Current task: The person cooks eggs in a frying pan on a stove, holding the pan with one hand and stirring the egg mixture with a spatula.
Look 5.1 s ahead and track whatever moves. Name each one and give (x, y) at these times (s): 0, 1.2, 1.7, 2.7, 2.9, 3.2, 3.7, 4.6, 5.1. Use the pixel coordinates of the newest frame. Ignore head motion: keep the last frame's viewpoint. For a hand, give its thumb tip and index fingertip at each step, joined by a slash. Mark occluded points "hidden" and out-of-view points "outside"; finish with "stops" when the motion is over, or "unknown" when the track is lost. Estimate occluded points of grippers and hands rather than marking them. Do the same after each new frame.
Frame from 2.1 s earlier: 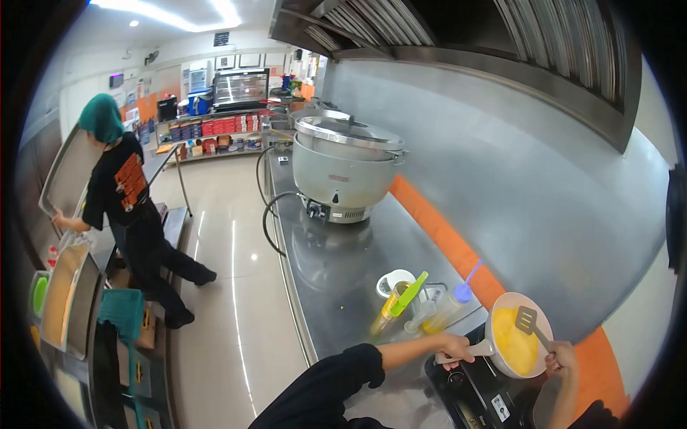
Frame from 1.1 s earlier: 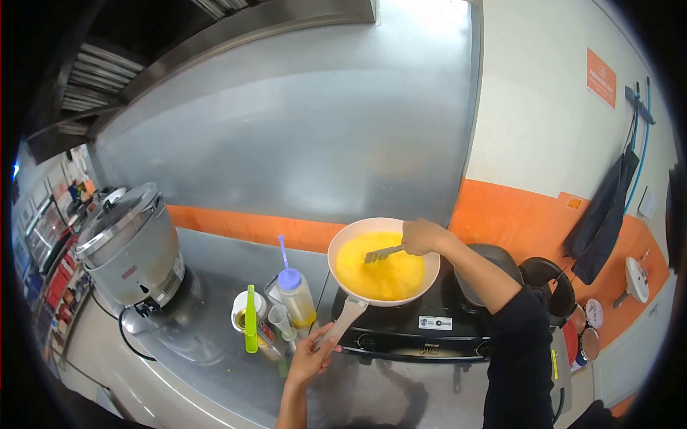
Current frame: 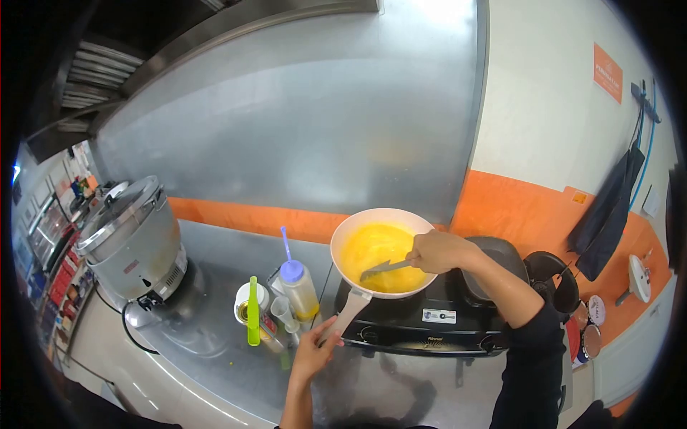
gray slotted spatula: (388, 267) (419, 268) (395, 233) (427, 240) (406, 231) (382, 232) (429, 262) (387, 234) (367, 280)
left hand: (338, 332)/(335, 317) (337, 332)/(333, 319) (337, 333)/(333, 318) (336, 334)/(330, 320) (340, 335)/(333, 314) (344, 340)/(337, 314) (343, 332)/(336, 312) (348, 334)/(343, 312) (350, 324)/(350, 316)
right hand: (411, 260)/(416, 262) (447, 253)/(452, 256) (420, 232)/(419, 228) (447, 260)/(446, 258) (443, 245)/(436, 235) (430, 214)/(413, 213) (479, 233)/(469, 233) (409, 243)/(400, 247) (400, 300)/(391, 291)

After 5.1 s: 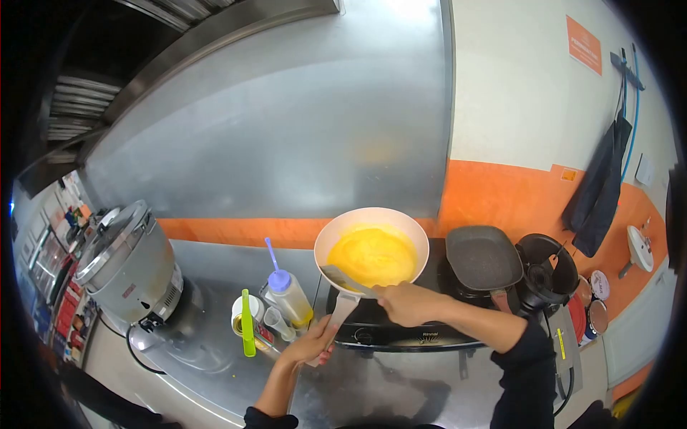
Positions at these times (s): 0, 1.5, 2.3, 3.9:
gray slotted spatula: (350, 283) (362, 238) (411, 265) (387, 242)
left hand: (338, 327)/(339, 320) (336, 328)/(339, 324) (337, 328)/(336, 318) (294, 351)/(288, 340)
right hand: (385, 300)/(376, 292) (371, 265)/(375, 258) (433, 276)/(433, 271) (436, 226)/(429, 221)

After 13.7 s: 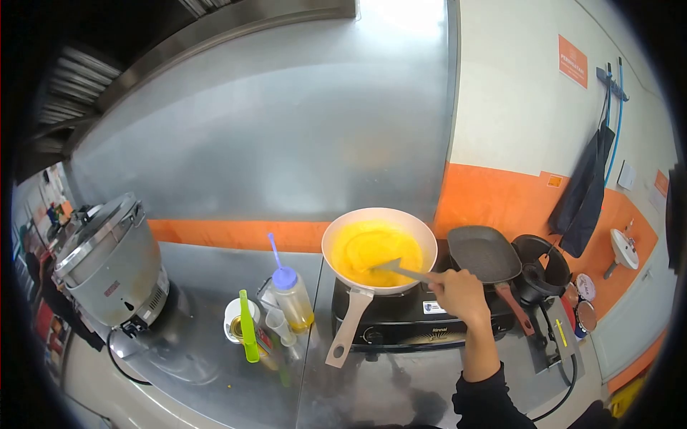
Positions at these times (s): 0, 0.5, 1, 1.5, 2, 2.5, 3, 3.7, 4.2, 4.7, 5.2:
gray slotted spatula: hidden hidden (403, 272) (398, 270) (394, 262) (378, 263) (395, 269) (399, 265) (391, 268) (416, 256) (405, 260)

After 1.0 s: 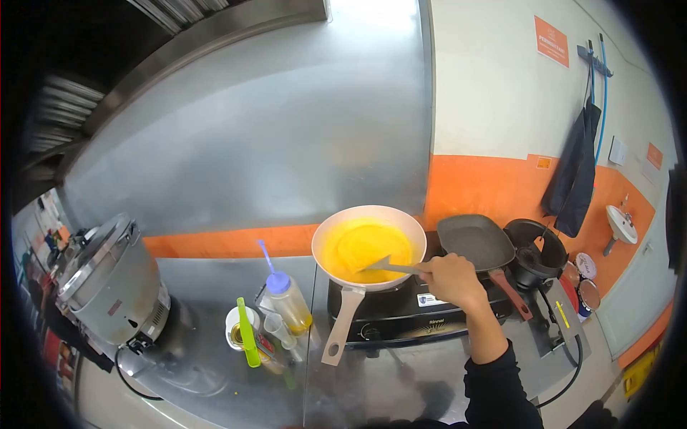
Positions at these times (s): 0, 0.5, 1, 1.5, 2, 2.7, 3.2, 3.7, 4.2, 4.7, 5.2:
gray slotted spatula: (391, 267) (385, 266) (381, 258) (366, 260) (382, 264) (387, 261) (379, 264) (400, 250) (391, 255) (363, 233) (389, 255)
left hand: outside (332, 350)/(325, 335) (342, 364)/(325, 345) stops
right hand: (423, 274)/(423, 269) (416, 274)/(418, 272) (415, 267)/(408, 261) (404, 267)/(399, 262) (417, 275)/(408, 268) (416, 271)/(411, 262) (416, 277)/(409, 267) (448, 233)/(442, 230) (426, 243)/(421, 242) (383, 233)/(387, 233) (422, 240)/(416, 238)

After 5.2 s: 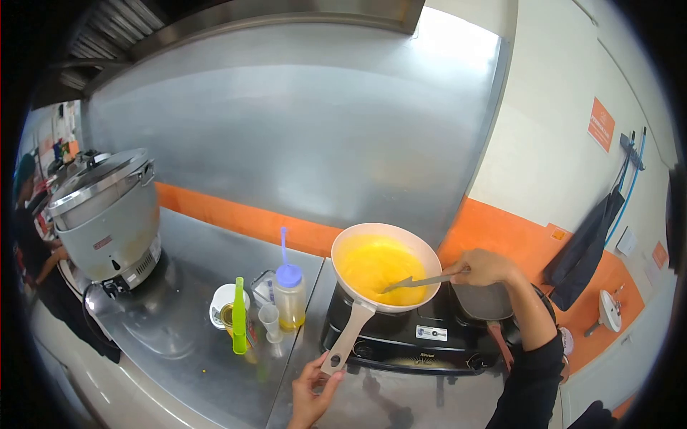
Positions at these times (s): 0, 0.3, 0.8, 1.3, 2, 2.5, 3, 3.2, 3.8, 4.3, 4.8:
gray slotted spatula: (414, 283) (432, 294) (386, 282) (383, 260) (432, 299) (406, 262) (417, 264) (430, 277) (430, 289) (428, 264) (393, 239)
left hand: (338, 375)/(326, 354) (338, 374)/(325, 353) (338, 375)/(326, 353) (339, 373)/(327, 352) (337, 373)/(325, 352) (337, 373)/(326, 351) (340, 373)/(329, 354) (338, 372)/(328, 356) (343, 335)/(358, 339) (345, 335)/(358, 336) (351, 336)/(359, 338)
right hand: (452, 278)/(444, 274) (473, 286)/(464, 280) (420, 287)/(413, 282) (405, 273)/(402, 268) (465, 299)/(455, 295) (432, 270)/(428, 266) (446, 272)/(438, 268) (459, 279)/(452, 278) (469, 267)/(453, 269) (452, 279)/(450, 276) (432, 237)/(422, 233)

